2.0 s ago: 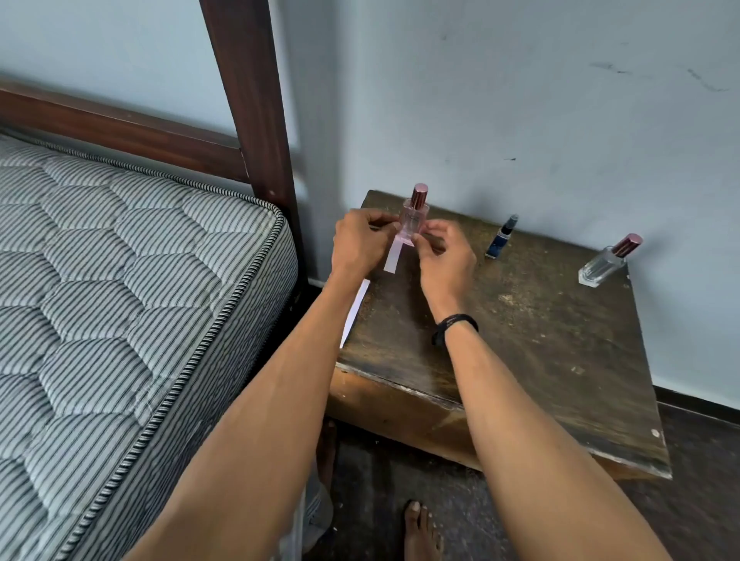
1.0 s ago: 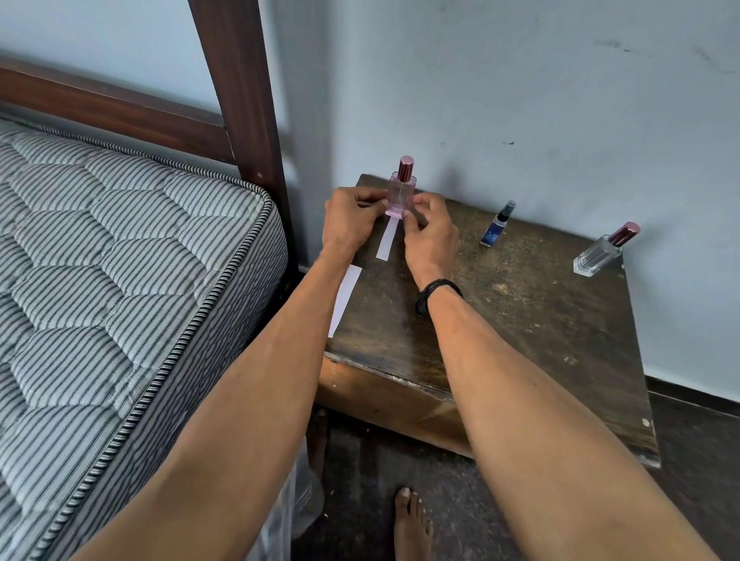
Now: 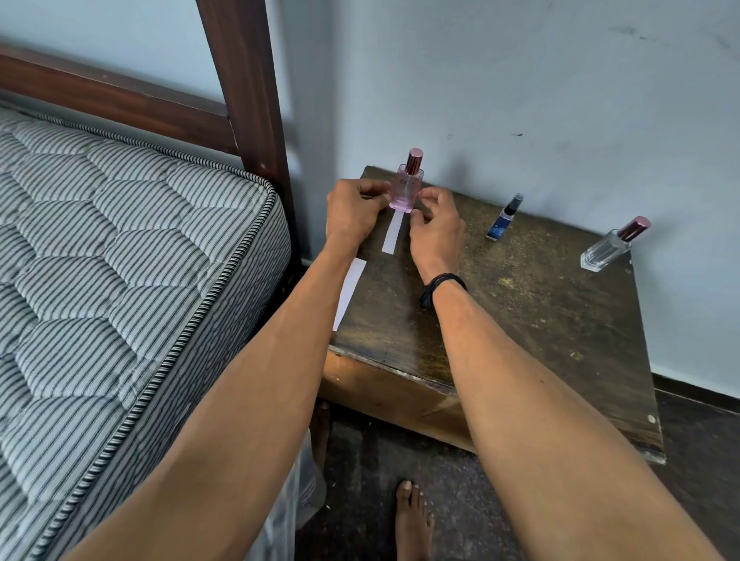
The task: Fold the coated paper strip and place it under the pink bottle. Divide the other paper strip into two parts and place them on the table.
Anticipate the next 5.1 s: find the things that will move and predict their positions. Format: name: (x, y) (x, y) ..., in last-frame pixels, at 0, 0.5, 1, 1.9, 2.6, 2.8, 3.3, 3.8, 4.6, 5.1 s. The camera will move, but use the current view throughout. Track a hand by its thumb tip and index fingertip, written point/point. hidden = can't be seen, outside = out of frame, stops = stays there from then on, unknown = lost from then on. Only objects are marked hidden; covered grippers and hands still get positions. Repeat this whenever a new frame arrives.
white paper strip: hidden hidden hidden hidden (345, 294) (345, 294) (345, 293) (344, 295) (369, 296) (430, 316)
left hand: (386, 198)/(388, 186) (376, 204)/(374, 193) (360, 246)/(359, 235) (323, 297)/(333, 282) (336, 300)/(341, 279) (336, 301)/(341, 280) (337, 300)/(340, 278) (337, 300)/(341, 279) (372, 288)/(367, 288) (427, 319)/(417, 328)
right hand: (418, 212)/(423, 194) (416, 233)/(431, 201) (409, 274)/(427, 242) (365, 295)/(366, 289) (358, 273)/(366, 262) (354, 268)/(363, 249) (355, 270)/(363, 252) (358, 266)/(360, 266) (388, 273)/(390, 272) (444, 289)/(444, 287)

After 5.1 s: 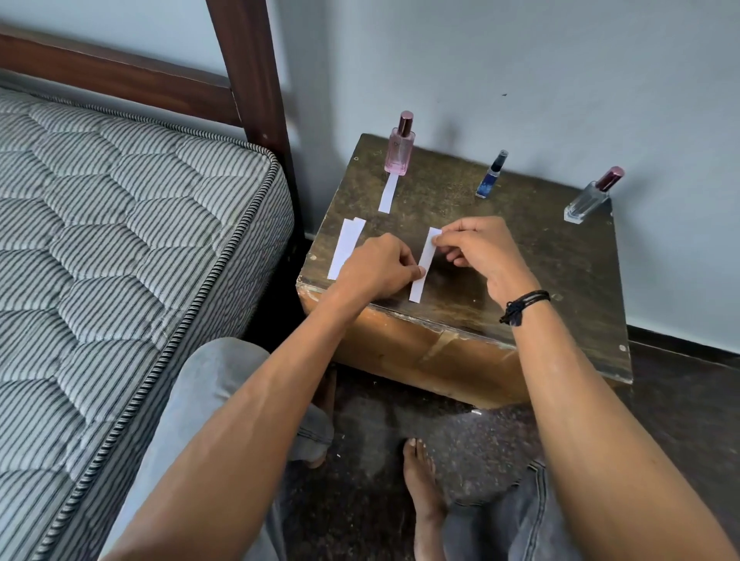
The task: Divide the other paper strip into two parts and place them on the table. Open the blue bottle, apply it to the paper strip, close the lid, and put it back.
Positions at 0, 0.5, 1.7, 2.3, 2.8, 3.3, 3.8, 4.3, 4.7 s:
white paper strip: (424, 265) (450, 254) (453, 274) (456, 275) (455, 276) (457, 284) stops
left hand: (421, 269)/(413, 277) (442, 274)/(432, 280) (440, 290)/(436, 275) (454, 291)/(438, 279) (451, 293)/(432, 284) (441, 266)/(434, 274) (447, 211)/(448, 197) (503, 191)/(485, 167) (488, 194)/(487, 172)
right hand: (437, 241)/(437, 239) (462, 232)/(464, 232) (454, 238)/(451, 240) (454, 241)/(455, 240) (454, 239)/(456, 241) (480, 225)/(478, 230) (499, 224)/(499, 231) (509, 218)/(508, 227) (504, 217)/(501, 223)

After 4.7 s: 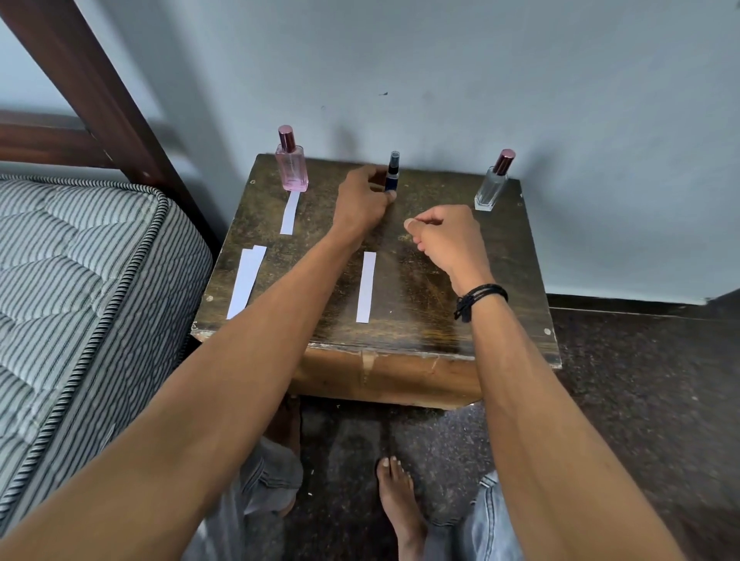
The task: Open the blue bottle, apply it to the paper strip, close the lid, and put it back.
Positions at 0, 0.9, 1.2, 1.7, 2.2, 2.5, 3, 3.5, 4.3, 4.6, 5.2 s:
small blue spray bottle: (392, 177) (358, 224) (351, 241) (346, 262) (340, 286) (345, 292) (346, 289) (348, 287) (362, 295) (358, 283) (370, 278)
small clear bottle cap: (394, 158) (358, 204) (349, 220) (341, 241) (330, 259) (327, 266) (324, 267) (324, 265) (263, 243) (308, 262) (312, 280)
left hand: (391, 196)/(387, 174) (356, 245)/(358, 224) (351, 266)/(355, 244) (347, 285)/(348, 264) (326, 265)/(331, 258) (326, 269)/(329, 259) (321, 263)/(329, 262) (319, 263)/(328, 263) (265, 236)/(273, 239) (307, 251)/(313, 258) (313, 276)/(317, 270)
right hand: (405, 218)/(405, 224) (381, 227)/(382, 216) (349, 250)/(352, 232) (341, 267)/(345, 252) (335, 279)/(337, 269) (335, 287)/(337, 278) (334, 280)/(336, 272) (338, 276)/(337, 272) (353, 286)/(349, 278) (350, 273)/(345, 265) (360, 271)/(364, 262)

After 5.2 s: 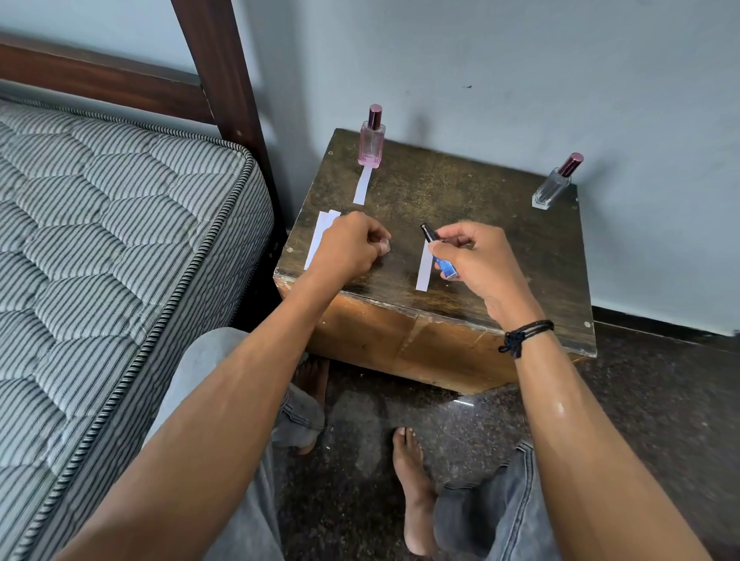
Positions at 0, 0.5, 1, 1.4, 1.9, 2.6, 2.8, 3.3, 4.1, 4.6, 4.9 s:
small blue spray bottle: (438, 251) (441, 252) (449, 254) (466, 248) (463, 257) (468, 246) (463, 249) (449, 254) (437, 256) stops
left hand: (383, 243)/(386, 239) (384, 235)/(386, 219) (417, 270)/(416, 234) (416, 275)/(418, 240) (424, 278)/(426, 242) stops
right hand: (430, 243)/(433, 237) (427, 244)/(436, 228) (438, 244)/(434, 225) (452, 229)/(442, 226) (451, 248)/(441, 231) (455, 243)/(443, 230) (448, 243)/(438, 233) (440, 249)/(434, 241) (440, 255)/(432, 247) stops

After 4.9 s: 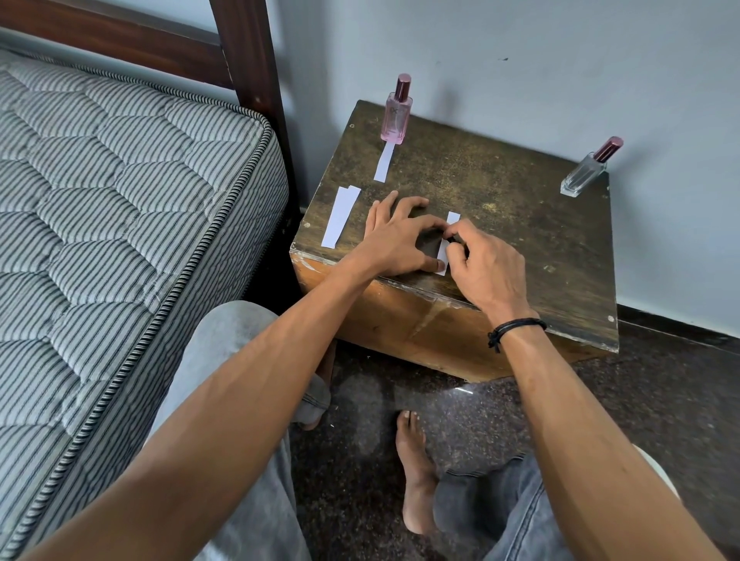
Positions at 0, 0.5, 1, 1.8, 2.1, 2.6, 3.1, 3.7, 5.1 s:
small blue spray bottle: (457, 241) (459, 242) (466, 239) (456, 238) (455, 238) (467, 238) (477, 235) (472, 225) (435, 228)
small clear bottle cap: hidden hidden hidden hidden hidden hidden hidden (405, 214) (440, 198)
left hand: (444, 265)/(447, 225) (446, 266)/(447, 225) (442, 270)/(447, 225) (442, 271)/(447, 224) (442, 272)/(449, 226) (441, 272)/(448, 225) (424, 237)/(429, 210) (404, 215)/(414, 207) (439, 209)/(439, 193)
right hand: (459, 239)/(454, 233) (459, 241)/(454, 233) (467, 234)/(451, 227) (466, 234)/(453, 230) (466, 236)/(454, 232) (481, 228)/(459, 221) (475, 211)/(478, 197) (459, 212)/(466, 199) (421, 228)/(429, 222)

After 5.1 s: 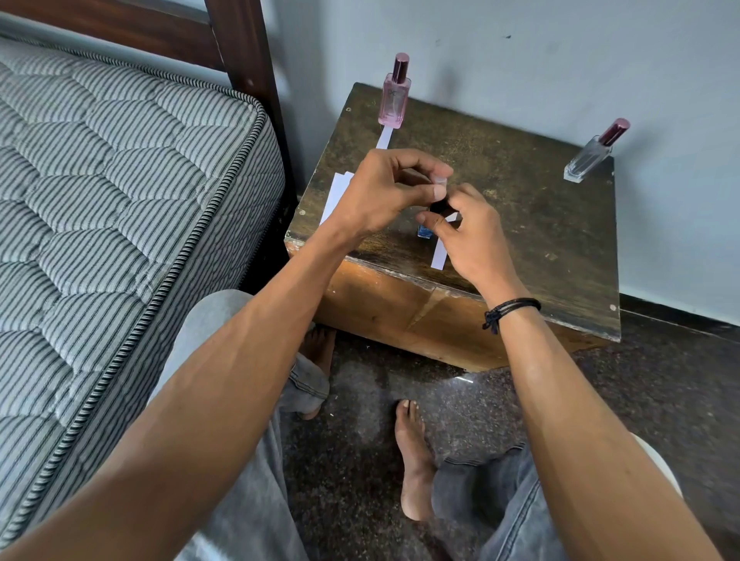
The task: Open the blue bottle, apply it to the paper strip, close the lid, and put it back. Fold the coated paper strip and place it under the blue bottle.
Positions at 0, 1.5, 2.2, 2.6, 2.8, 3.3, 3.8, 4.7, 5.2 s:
white paper strip: (441, 251) (441, 251) (441, 251) (441, 251) (441, 233) (448, 211) (464, 204) (489, 158) (500, 140)
small blue spray bottle: (434, 215) (436, 217) (423, 205) (410, 196) stops
small clear bottle cap: (439, 184) (442, 198) (432, 185) (417, 175) stops
left hand: (437, 195)/(438, 178) (439, 209)/(443, 193) (429, 197)/(437, 181) (416, 188)/(425, 170) (416, 192)/(429, 166) (456, 246)/(463, 245) (447, 249)/(450, 245) (488, 247)/(460, 215) (497, 235)/(472, 197)
right hand: (419, 215)/(427, 209) (418, 223)/(426, 209) (474, 207)/(473, 194) (456, 210)/(457, 198) (456, 211)/(456, 203) (458, 214)/(457, 213) (472, 203)/(472, 201) (480, 167)/(480, 166) (479, 154)/(483, 155)

